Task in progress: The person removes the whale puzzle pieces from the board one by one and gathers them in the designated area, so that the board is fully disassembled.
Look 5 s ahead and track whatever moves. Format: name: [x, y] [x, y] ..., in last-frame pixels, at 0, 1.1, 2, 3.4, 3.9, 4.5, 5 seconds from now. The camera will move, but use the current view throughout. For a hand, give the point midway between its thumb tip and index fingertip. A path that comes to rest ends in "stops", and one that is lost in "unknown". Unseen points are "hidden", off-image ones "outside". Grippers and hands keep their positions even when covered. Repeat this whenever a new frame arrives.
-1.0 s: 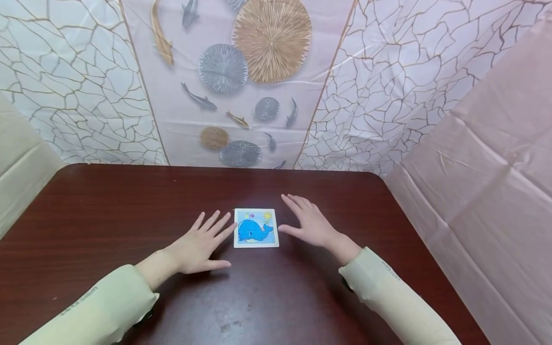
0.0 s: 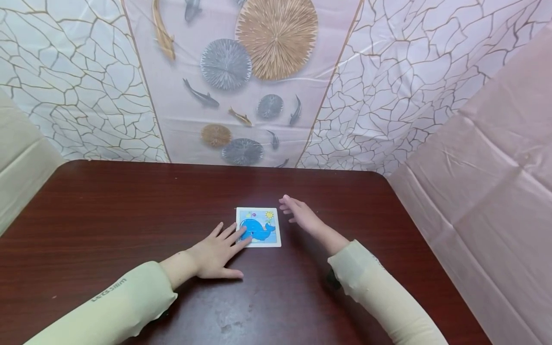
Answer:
right hand: [286, 198] [279, 199] [279, 197] [280, 198] [280, 196] [278, 196] [273, 205]

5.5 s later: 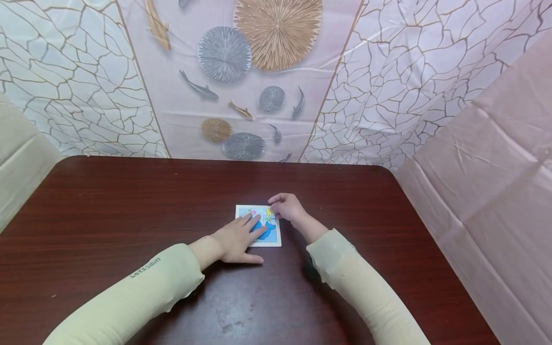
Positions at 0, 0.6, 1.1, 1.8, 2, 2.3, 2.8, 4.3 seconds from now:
puzzle piece with yellow sun: [270, 213] [269, 213] [269, 213] [270, 212] [272, 211] [282, 208] [301, 207] [333, 213]
right hand: [275, 205] [276, 207] [273, 205] [276, 207] [279, 206] [289, 203] [309, 202] [342, 208]

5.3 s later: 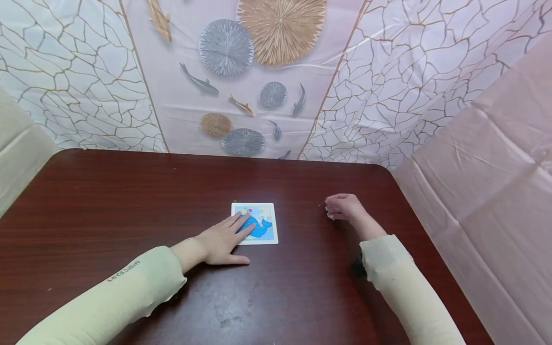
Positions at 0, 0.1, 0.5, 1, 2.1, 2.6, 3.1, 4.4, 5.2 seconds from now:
puzzle piece with pink spot: [253, 210] [253, 210] [253, 210] [253, 210] [253, 210] [253, 209] [254, 209] [277, 206] [305, 202]
right hand: [330, 201] [323, 200] [295, 196] [276, 200] [266, 203] [264, 205] [262, 205] [287, 202] [314, 198]

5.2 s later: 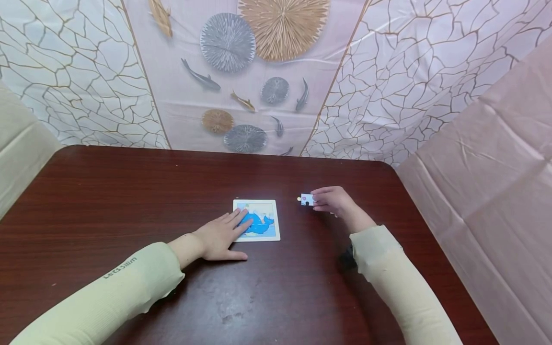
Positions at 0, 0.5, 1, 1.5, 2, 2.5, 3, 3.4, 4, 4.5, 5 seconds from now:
puzzle piece with pink spot: [307, 199] [315, 204] stops
right hand: [317, 195] [324, 199] [326, 201] [328, 199] [320, 194] [293, 190] [267, 194] [258, 198] stops

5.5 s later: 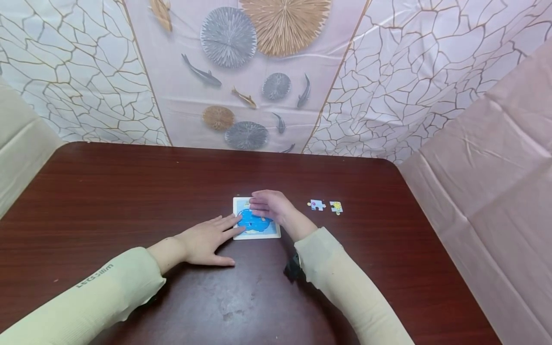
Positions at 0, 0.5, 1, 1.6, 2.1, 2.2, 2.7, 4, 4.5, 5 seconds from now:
light blue corner puzzle piece: [241, 205] [241, 205] [242, 205] [241, 204] [246, 203] [250, 202] [264, 198] [296, 200] stops
right hand: [258, 194] [255, 195] [252, 198] [251, 198] [256, 197] [259, 196] [273, 193] [304, 195] [307, 194] [300, 192]

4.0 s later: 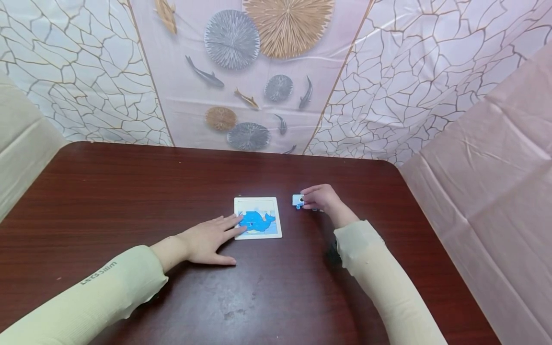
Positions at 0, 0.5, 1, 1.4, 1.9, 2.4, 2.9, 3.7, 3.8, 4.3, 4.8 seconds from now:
right hand: [305, 196] [308, 195] [301, 193] [291, 197] [282, 201] [276, 204] [275, 204] [274, 204] [275, 204] [275, 206] [274, 210]

